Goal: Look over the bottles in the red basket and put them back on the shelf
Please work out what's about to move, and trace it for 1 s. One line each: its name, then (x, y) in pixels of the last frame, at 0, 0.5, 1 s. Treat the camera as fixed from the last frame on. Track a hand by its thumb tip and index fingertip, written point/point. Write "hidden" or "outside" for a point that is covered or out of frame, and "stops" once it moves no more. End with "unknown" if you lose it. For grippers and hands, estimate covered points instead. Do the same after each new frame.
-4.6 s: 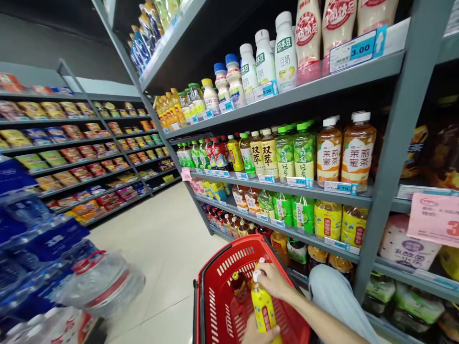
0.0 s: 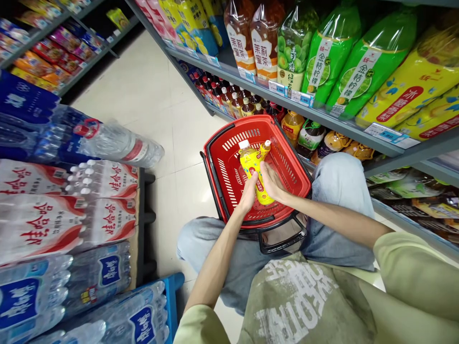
left hand: (257, 171)/(265, 169) (247, 165)/(258, 160) (231, 165)/(249, 163)

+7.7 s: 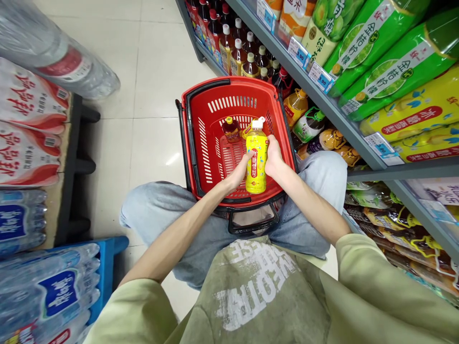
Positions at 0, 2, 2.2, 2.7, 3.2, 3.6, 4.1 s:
yellow drink bottle with white cap: (256, 159) (235, 162) (229, 166) (234, 173) (230, 170) (172, 100) hidden
left hand: (254, 150)/(266, 158) (228, 143)/(258, 153) (229, 149)/(258, 160) (235, 150)/(260, 172) (241, 140)/(264, 153) (242, 136)/(256, 149) (251, 138)/(255, 149)
right hand: (267, 129)/(264, 143) (244, 132)/(249, 134) (239, 134)/(244, 134) (239, 137)/(239, 134) (252, 118)/(245, 128) outside/(257, 27) unknown

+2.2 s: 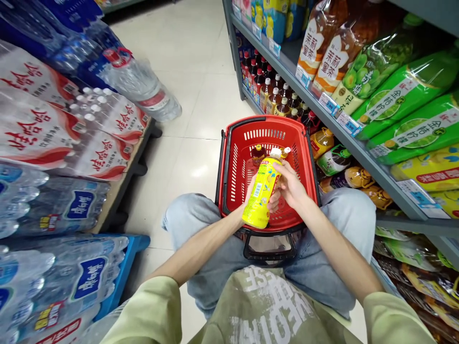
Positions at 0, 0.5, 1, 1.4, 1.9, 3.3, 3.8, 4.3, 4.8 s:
yellow drink bottle with white cap: (262, 191) (265, 197) (264, 195) (250, 151) hidden outside hidden hidden hidden
yellow drink bottle with white cap: (283, 154) (283, 154) (283, 154) (283, 154) (283, 154) (283, 154) (283, 154) (265, 152) (269, 161)
left hand: (259, 173)/(284, 187) (265, 175)/(284, 199) (273, 168)/(290, 181) (274, 165)/(283, 176) (281, 167)/(282, 176) (271, 179)/(272, 172) (268, 186)/(271, 183) (278, 207)/(282, 203) (272, 205)/(276, 200)
right hand: (273, 164)/(275, 164) (272, 167)/(271, 163) (287, 154)/(278, 160) (299, 84)/(303, 98) unknown

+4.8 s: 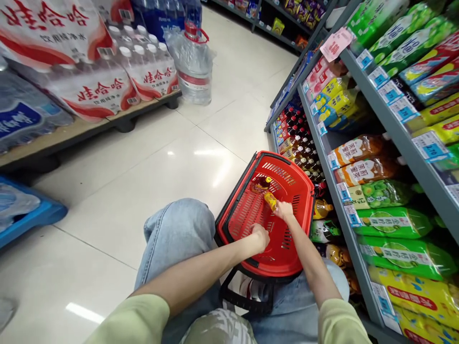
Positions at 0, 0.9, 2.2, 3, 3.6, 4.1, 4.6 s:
yellow drink bottle with white cap: (272, 202) (263, 234) (278, 231) (283, 235) stops
left hand: (261, 249)/(265, 244) (269, 262)/(272, 245) (300, 250)/(289, 230) (300, 254)/(294, 239) (294, 250)/(293, 239) stops
right hand: (278, 210)/(278, 203) (284, 244)/(290, 242) (305, 216)/(303, 214) (319, 222)/(313, 220) (316, 222)/(312, 222) stops

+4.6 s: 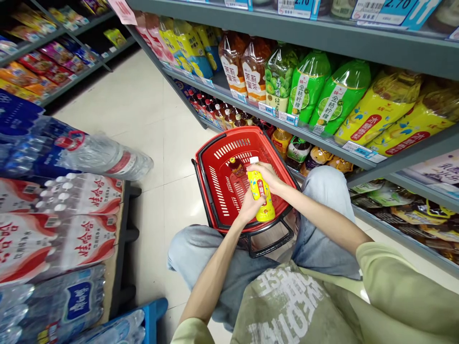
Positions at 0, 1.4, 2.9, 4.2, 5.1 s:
left hand: (266, 197)/(262, 189) (253, 182)/(264, 186) (272, 203)/(264, 184) (252, 183)/(265, 186) (265, 207)/(268, 186)

